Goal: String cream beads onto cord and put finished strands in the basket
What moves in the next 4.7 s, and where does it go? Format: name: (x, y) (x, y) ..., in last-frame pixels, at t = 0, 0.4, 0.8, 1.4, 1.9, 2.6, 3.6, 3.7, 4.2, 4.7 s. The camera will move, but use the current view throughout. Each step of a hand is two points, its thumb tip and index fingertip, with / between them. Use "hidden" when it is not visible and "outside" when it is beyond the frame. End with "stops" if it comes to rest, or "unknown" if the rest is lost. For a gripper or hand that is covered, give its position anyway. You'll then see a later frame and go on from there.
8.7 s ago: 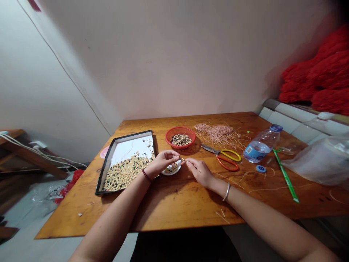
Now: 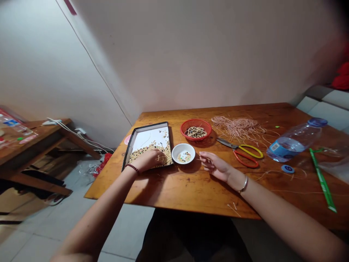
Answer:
pink cord with strung beads: (200, 156) (201, 156) (201, 156) (202, 153) (205, 161) stops
left hand: (163, 161)/(166, 156) (165, 157)/(166, 159) (171, 149)/(171, 149) (185, 155)/(186, 152) (185, 157)/(186, 152) (186, 154)/(188, 153) (197, 153)/(193, 149) stops
right hand: (200, 154)/(205, 159) (201, 153)/(204, 157) (201, 153)/(205, 157) (202, 150)/(202, 154) (201, 150)/(202, 154) (204, 149)/(207, 150) (198, 153)/(200, 155) stops

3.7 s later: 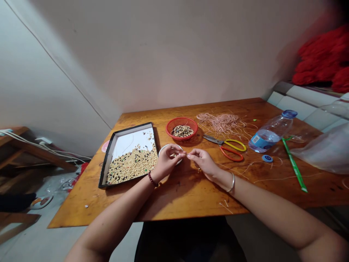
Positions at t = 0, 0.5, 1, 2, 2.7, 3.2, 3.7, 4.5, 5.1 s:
pink cord with strung beads: (193, 163) (193, 162) (194, 162) (188, 158) (193, 164) (195, 164) (193, 162) (189, 158) (189, 157)
left hand: (185, 156)/(180, 151) (185, 155)/(181, 152) (185, 154)/(181, 151) (188, 159)/(184, 153) (176, 160)/(172, 159) (176, 155)/(176, 155) (183, 153)/(183, 154) stops

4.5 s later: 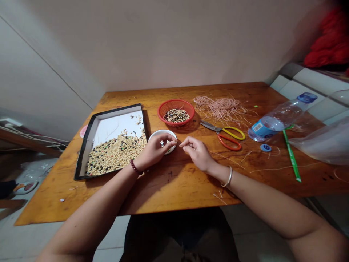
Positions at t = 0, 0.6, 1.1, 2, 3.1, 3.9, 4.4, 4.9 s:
left hand: (177, 142)/(176, 143) (177, 142)/(177, 143) (175, 140)/(177, 139) (176, 141)/(176, 141) (177, 144)/(176, 143) (178, 148)/(178, 146) stops
right hand: (184, 147)/(182, 148) (183, 147)/(180, 148) (182, 144)/(182, 145) (180, 144)/(181, 146) (182, 140)/(183, 145) (181, 145)/(184, 149) stops

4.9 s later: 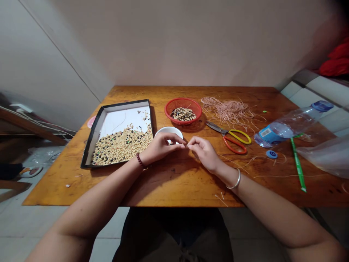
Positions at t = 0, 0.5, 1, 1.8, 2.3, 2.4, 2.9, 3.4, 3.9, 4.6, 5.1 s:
pink cord with strung beads: (187, 146) (188, 148) (187, 149) (187, 150) (186, 150) (186, 150) (188, 148) (183, 146) (186, 144) (187, 144) (181, 137)
left hand: (185, 146)/(184, 145) (185, 149)/(185, 147) (184, 151)/(185, 145) (183, 148)/(177, 141) (184, 148)/(179, 146) (184, 149)/(181, 146) (183, 145)/(182, 144) (182, 144)/(180, 145) (182, 143)/(179, 141) (179, 137)/(173, 137) (170, 128)/(162, 128)
right hand: (188, 145)/(190, 149) (187, 145)/(189, 150) (185, 140)/(186, 148) (184, 146)/(187, 149) (185, 147)/(187, 149) (185, 147)/(186, 150) (186, 141)/(187, 146) (183, 143)/(184, 148) (185, 140)/(184, 147) stops

